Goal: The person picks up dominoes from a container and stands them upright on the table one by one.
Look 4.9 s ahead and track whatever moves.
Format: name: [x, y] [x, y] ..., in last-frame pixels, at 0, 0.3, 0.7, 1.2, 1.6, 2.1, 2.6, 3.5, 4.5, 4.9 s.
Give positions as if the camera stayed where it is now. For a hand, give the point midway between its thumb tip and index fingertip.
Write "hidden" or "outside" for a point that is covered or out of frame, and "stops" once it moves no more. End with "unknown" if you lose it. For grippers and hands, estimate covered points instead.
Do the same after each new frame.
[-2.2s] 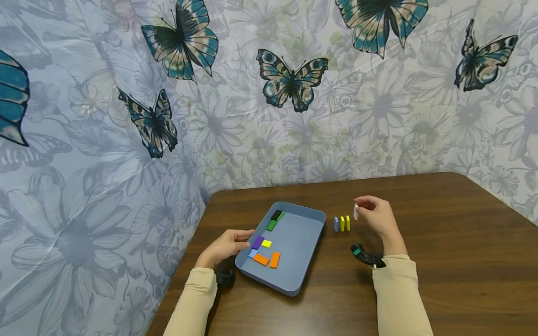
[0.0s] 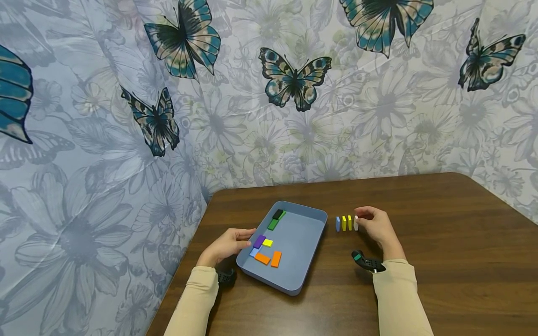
right hand: [357, 217] [359, 210] [353, 196] [301, 197] [271, 210] [268, 232] [268, 245] [269, 249] [277, 244] [279, 237]

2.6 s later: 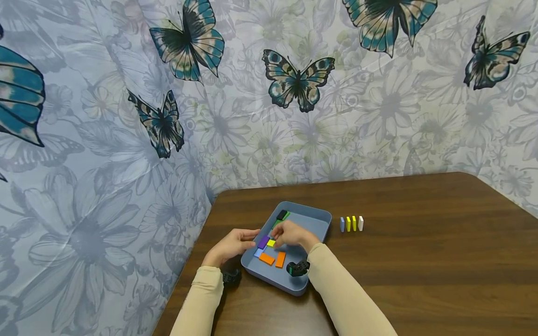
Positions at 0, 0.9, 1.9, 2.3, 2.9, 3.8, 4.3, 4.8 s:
yellow domino: [272, 243] [271, 243] [276, 240] [279, 235] [296, 221] [346, 203] [368, 203] [369, 210]
right hand: [271, 244] [272, 248] [280, 243] [283, 236] [298, 219] [349, 195] [370, 196] [371, 204]

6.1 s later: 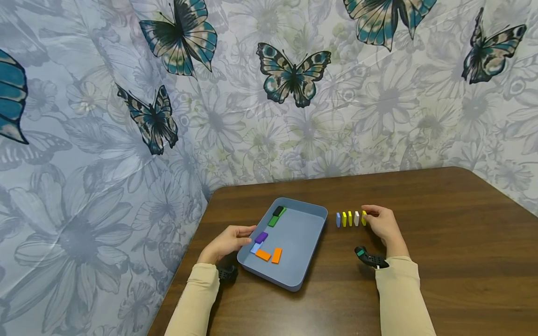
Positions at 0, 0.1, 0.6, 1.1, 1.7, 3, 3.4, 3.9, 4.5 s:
right hand: [365, 213] [365, 213] [363, 212] [364, 213] [370, 203] [264, 216] [262, 228] [261, 235] [260, 240]

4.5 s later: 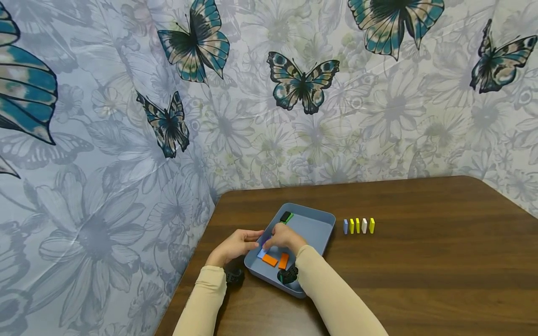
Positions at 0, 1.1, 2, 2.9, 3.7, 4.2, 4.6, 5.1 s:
purple domino: [266, 240] [271, 237] [281, 226] [312, 216] [349, 205] [369, 205] [377, 207] [385, 205]
right hand: [267, 243] [271, 241] [276, 234] [315, 216] [355, 202] [374, 202] [382, 204] [391, 201]

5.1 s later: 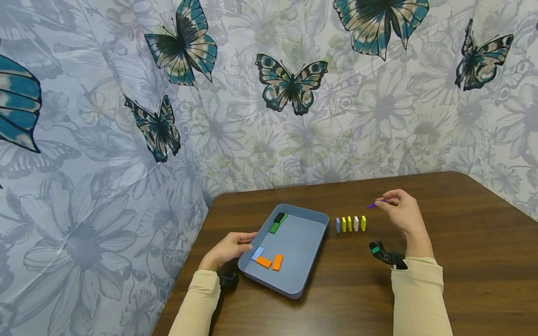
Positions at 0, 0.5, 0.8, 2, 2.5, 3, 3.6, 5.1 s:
purple domino: [374, 204] [377, 208] [378, 212] [371, 223] stops
right hand: [380, 200] [382, 202] [380, 205] [373, 221] [373, 222] [373, 218] [350, 188] [278, 226]

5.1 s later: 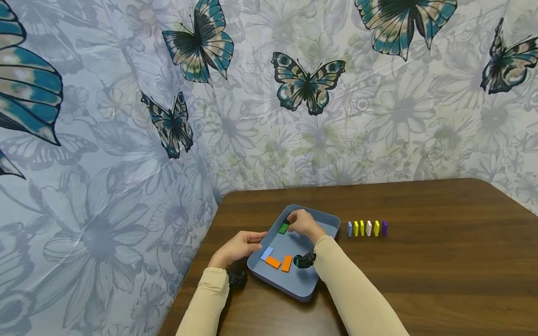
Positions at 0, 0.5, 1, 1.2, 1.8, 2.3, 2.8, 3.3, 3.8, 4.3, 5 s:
green domino: [283, 229] [283, 229] [280, 232] [279, 233] [278, 235] [278, 242] [279, 243] [282, 242] [284, 234] [302, 231] [336, 226]
right hand: [288, 227] [286, 228] [281, 231] [280, 233] [278, 237] [282, 243] [284, 245] [286, 244] [286, 234] [304, 229] [337, 223]

